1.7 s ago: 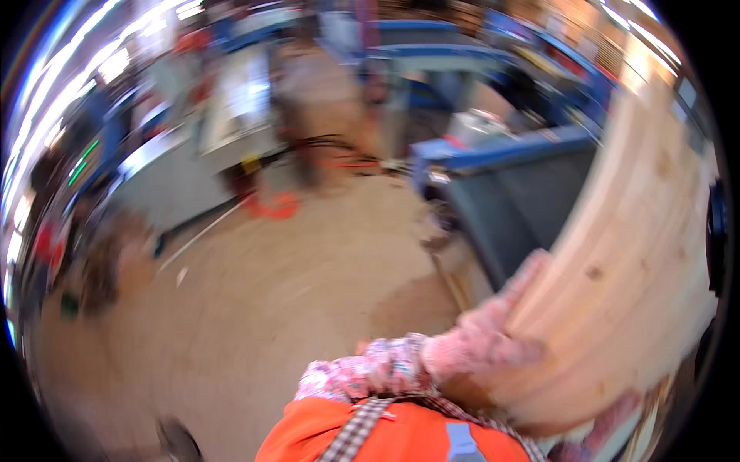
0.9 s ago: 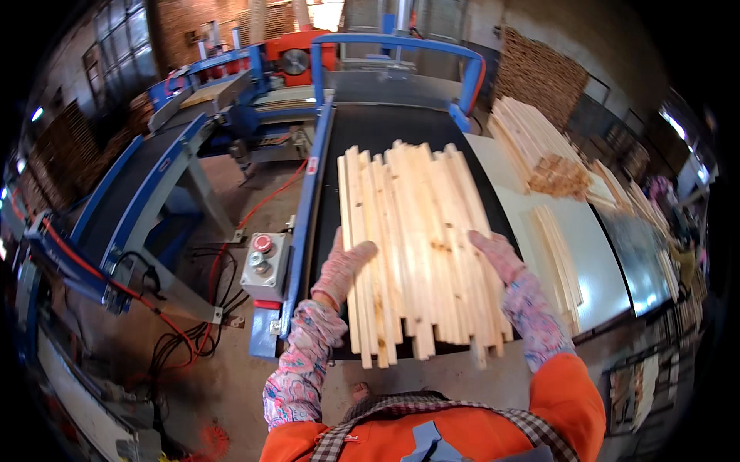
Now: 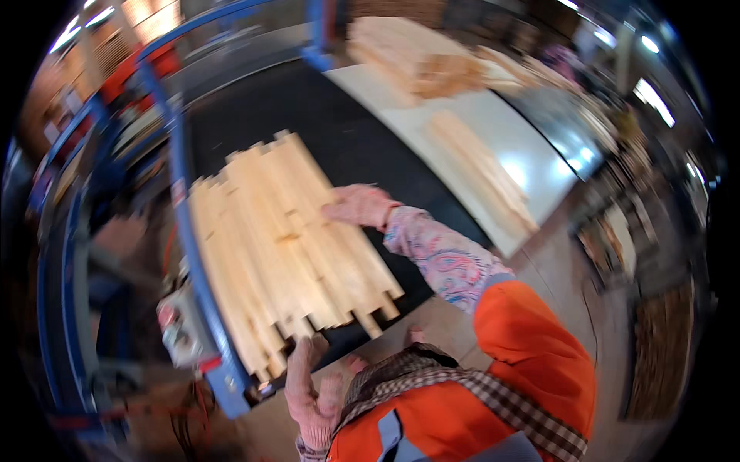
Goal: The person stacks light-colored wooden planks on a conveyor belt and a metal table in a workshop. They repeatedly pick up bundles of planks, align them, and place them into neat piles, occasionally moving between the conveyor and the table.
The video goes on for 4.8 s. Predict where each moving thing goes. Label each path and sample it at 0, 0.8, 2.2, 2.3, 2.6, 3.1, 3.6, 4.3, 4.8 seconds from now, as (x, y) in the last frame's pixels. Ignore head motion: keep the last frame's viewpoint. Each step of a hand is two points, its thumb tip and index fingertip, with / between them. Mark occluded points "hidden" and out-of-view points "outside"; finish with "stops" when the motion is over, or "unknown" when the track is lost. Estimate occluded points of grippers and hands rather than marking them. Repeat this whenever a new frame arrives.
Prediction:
wide bundle of pale wooden strips: (277, 248) (216, 233) stops
small bundle of pale wooden strips: (483, 171) (353, 180) (310, 157) stops
bundle of pale wooden strips: (393, 40) (393, 40) (420, 24) (418, 25) (405, 27) (435, 29) (431, 46) (454, 80) (377, 148)
left hand: (328, 375)/(299, 343) (380, 354)/(369, 320) (415, 29)/(395, 32) (409, 24)/(390, 29) (394, 28)/(374, 31) (437, 43)/(412, 39) (428, 35)/(398, 37) (477, 98)/(415, 81) (410, 196)/(349, 186)
right hand: (330, 208)/(339, 196) (362, 215)/(370, 182) (456, 39)/(459, 32) (452, 45)/(453, 31) (441, 48)/(440, 31) (476, 62)/(472, 42) (460, 30)/(448, 35) (492, 79)/(472, 60) (425, 114)/(425, 113)

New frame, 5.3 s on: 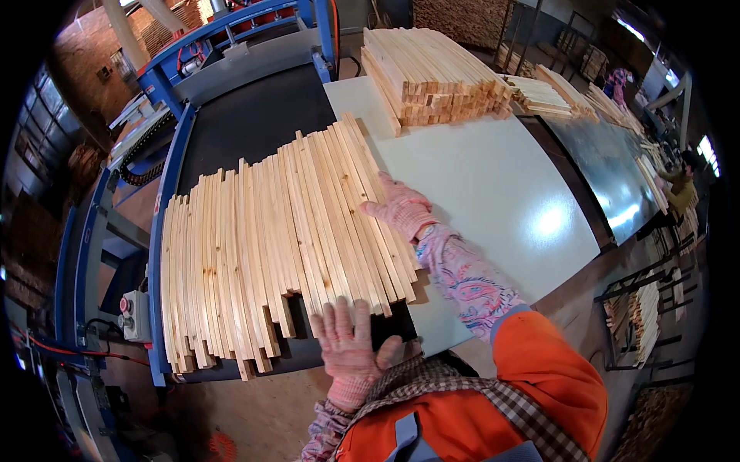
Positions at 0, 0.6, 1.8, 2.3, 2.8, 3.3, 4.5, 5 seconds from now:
narrow bunch of pale wooden strips: (376, 196) (468, 219) (493, 214) stops
single pale wooden strip: hidden hidden (364, 205) (383, 201) (364, 211) (374, 202) hidden hidden
left hand: (398, 336)/(361, 301) (411, 320)/(393, 279) (379, 357)/(366, 323) (359, 361)/(333, 335) (336, 371)/(308, 350) (218, 362)/(188, 353) (249, 356)/(230, 324) (368, 377)/(364, 346)
right hand: (370, 200)/(389, 174) (475, 249)/(474, 220) (351, 197)/(355, 177) (374, 186)/(374, 183) (361, 205)/(368, 204) (376, 206)/(372, 196) (410, 204)/(401, 206) (497, 241)/(510, 205)

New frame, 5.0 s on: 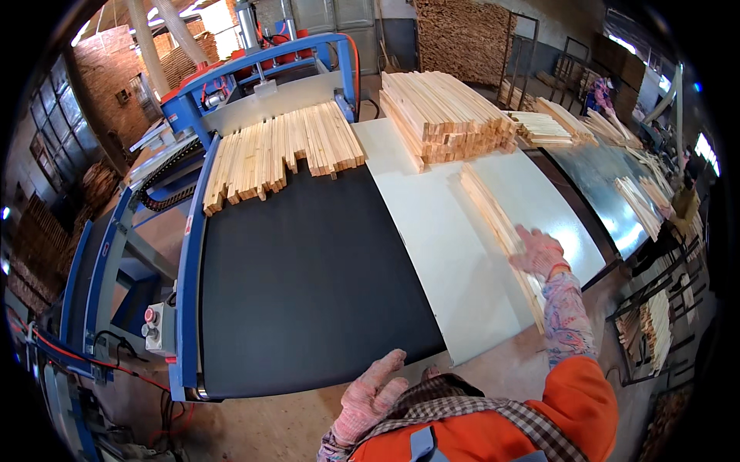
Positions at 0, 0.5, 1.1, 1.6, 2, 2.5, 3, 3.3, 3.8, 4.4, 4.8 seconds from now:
narrow bunch of pale wooden strips: (506, 234) (485, 258) (452, 254) (448, 248) (443, 246) (444, 249) (440, 253) (433, 254) (431, 253) (275, 281) (196, 291)
left hand: (405, 384)/(399, 357) (437, 374)/(437, 348) (454, 325)/(427, 291) (483, 364)/(465, 315) (489, 368)/(487, 321) (488, 347)/(468, 297) (463, 308)/(431, 285) (458, 299)/(426, 277) (457, 285)/(433, 261) (283, 307)/(265, 290) (196, 307)/(186, 295)
right hand: (512, 261)/(521, 228) (493, 304)/(499, 267) (457, 302)/(466, 263) (457, 304)/(465, 264) (450, 304)/(459, 265) (459, 298)/(455, 267) (453, 301)/(445, 270) (450, 305)/(438, 271) (474, 267)/(464, 251) (475, 263)/(472, 244) (479, 261)/(479, 244)

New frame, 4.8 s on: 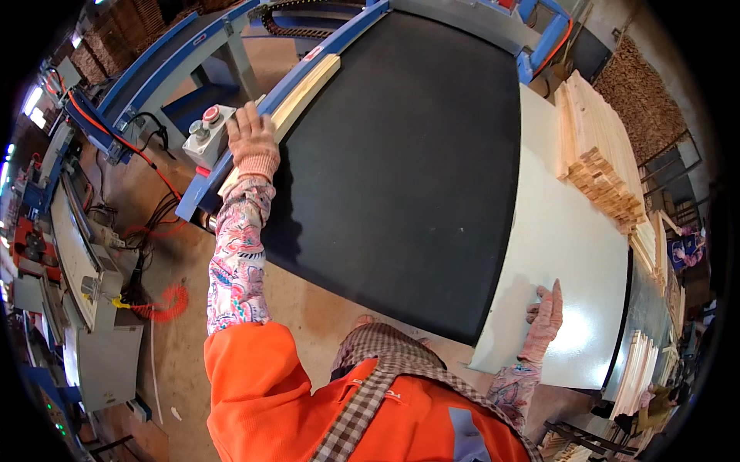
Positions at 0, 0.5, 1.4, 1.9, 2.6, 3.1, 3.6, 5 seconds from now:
wide bundle of pale wooden strips: (604, 136) (604, 136) (604, 136) (604, 136) (598, 142) (594, 141) (609, 189) (499, 197)
left hand: (267, 133)/(264, 116) (329, 218)/(306, 188) (318, 185)/(300, 156) (437, 208)/(424, 175) (565, 121)/(559, 110) (585, 132)/(566, 128) (596, 198)/(583, 173) (474, 207)/(434, 153)
right hand: (550, 295)/(557, 281) (548, 296)/(556, 286) (544, 296)/(553, 284) (585, 297)/(584, 282) (630, 206)/(639, 193) (622, 203)/(626, 187) (636, 264)/(641, 243) (564, 224)/(557, 204)

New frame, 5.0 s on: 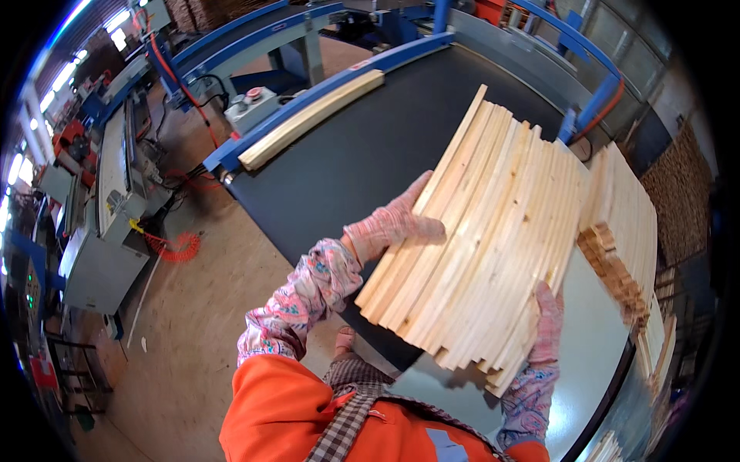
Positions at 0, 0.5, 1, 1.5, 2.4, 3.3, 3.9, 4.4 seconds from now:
wide bundle of pale wooden strips: (486, 237) (416, 204) (365, 159) (369, 145) stops
bundle of pale wooden strips: hidden hidden hidden (619, 201) (636, 228) (627, 263) (602, 290) (523, 271)
left hand: (444, 232)/(428, 175) (362, 188)/(347, 171) (278, 193)/(269, 162) (383, 280)/(392, 244) (609, 223)/(592, 200) (583, 266)/(574, 252) (591, 298)/(576, 256) (497, 282)/(482, 224)
right hand: (545, 283)/(549, 263) (469, 253)/(484, 244) (402, 190)/(405, 197) (418, 248)/(420, 225) (608, 275)/(630, 267) (614, 324)/(618, 311) (615, 311)/(608, 299) (546, 299)/(551, 281)

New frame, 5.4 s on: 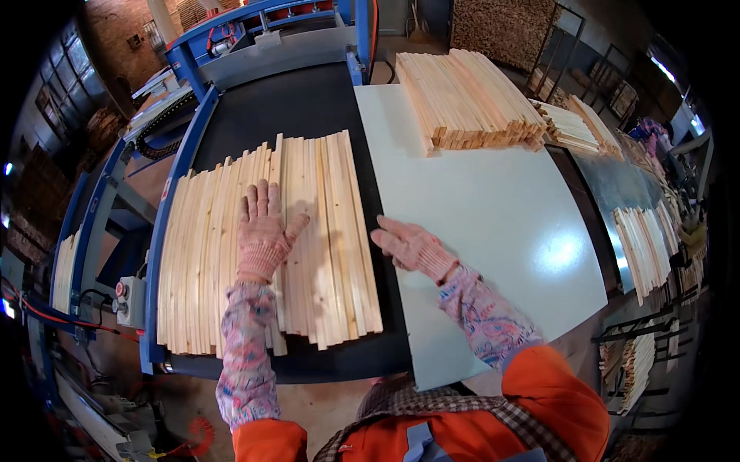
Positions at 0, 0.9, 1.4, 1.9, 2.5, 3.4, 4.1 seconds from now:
few pale wooden strips: hidden (499, 95) (486, 93) (480, 86) (462, 87) (367, 198) hidden
left hand: (304, 221)/(272, 192) (292, 175)/(274, 158) (299, 174)/(279, 158) (314, 187)/(305, 175) (310, 164)/(297, 159) (173, 301)/(181, 286) (131, 296)/(115, 294)
right hand: (378, 236)/(383, 226) (505, 131)/(516, 113) (496, 119)/(493, 108) (491, 103)/(491, 104) (499, 115)/(493, 102) (393, 223)/(391, 200) (416, 193)/(420, 178)

